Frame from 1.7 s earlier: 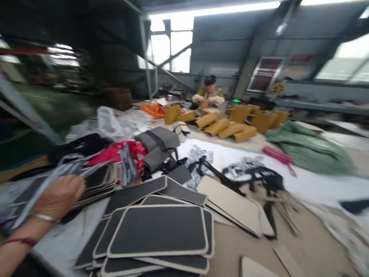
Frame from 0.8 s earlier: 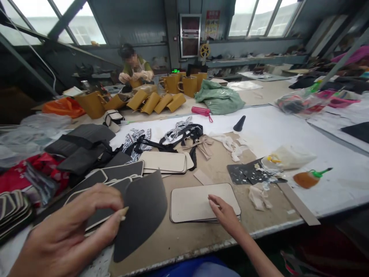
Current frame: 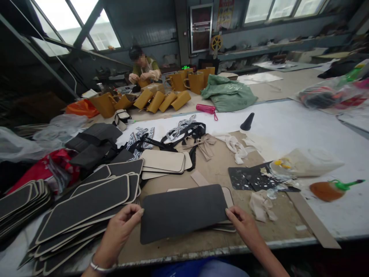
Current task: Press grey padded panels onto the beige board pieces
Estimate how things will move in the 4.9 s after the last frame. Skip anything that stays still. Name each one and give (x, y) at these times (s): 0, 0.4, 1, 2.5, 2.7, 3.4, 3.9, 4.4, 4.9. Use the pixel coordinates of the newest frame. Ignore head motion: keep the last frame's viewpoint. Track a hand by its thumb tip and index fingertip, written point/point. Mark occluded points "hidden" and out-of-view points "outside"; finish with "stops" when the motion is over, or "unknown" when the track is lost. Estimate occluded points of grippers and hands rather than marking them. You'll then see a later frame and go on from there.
grey padded panel: (184, 212) (195, 205) (195, 204) (197, 204) stops
left hand: (144, 209)/(141, 215) (163, 197)/(161, 203) (166, 197)/(166, 203) stops

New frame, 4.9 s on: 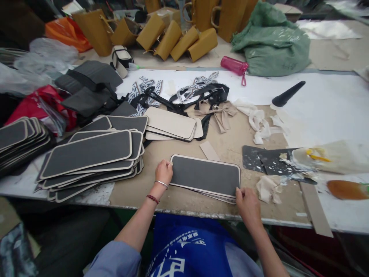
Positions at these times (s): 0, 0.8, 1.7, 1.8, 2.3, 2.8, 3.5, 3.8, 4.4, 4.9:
grey padded panel: (205, 175) (205, 176) (205, 176) (204, 176) (202, 175) (202, 174) (201, 173) (198, 173) stops
left hand: (170, 164)/(171, 167) (169, 165)/(171, 167) (211, 190)/(209, 172) (209, 188)/(208, 171) (197, 178)/(194, 163) (197, 179)/(194, 163) (240, 201)/(234, 176) (228, 190)/(223, 171) (203, 171)/(203, 158) (193, 164)/(194, 151)
right hand: (238, 188)/(239, 197) (238, 188)/(240, 196) (235, 189)/(239, 196) (235, 189)/(238, 196) (235, 185)/(238, 195) (242, 179)/(246, 172) (225, 176)/(229, 163) (224, 175)/(228, 162) stops

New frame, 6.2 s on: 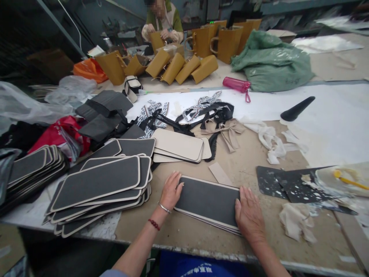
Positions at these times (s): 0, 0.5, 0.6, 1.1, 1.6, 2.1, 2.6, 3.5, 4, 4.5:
grey padded panel: (208, 202) (208, 202) (207, 201) (209, 202) (208, 200) (208, 200) (211, 199) (210, 199) (217, 206) (202, 217)
beige board piece: (208, 202) (208, 202) (208, 202) (208, 202) (208, 201) (208, 201) (211, 199) (209, 200) (218, 203) (204, 216)
left hand: (181, 183)/(183, 175) (180, 184)/(183, 177) (179, 186)/(181, 177) (178, 189)/(178, 184) (187, 182)/(183, 181) (188, 185)/(186, 184) (184, 180)/(183, 186) (188, 180)/(189, 187) (207, 214)/(210, 212) (180, 205)/(184, 203)

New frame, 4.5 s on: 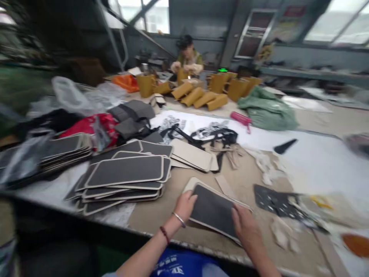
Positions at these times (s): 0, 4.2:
grey padded panel: (214, 212) (131, 165)
beige board piece: (214, 213) (131, 165)
right hand: (225, 214)/(225, 204) (250, 211)/(240, 206)

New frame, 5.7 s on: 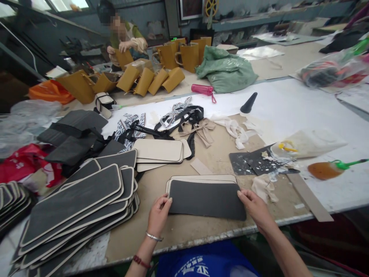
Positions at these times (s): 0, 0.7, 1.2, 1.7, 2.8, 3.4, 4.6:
left hand: (171, 198)/(170, 205) (170, 197)/(168, 205) (169, 198)/(167, 206) (171, 198)/(167, 206) (169, 198)/(168, 205) (168, 199)/(166, 206) (203, 200)/(202, 185)

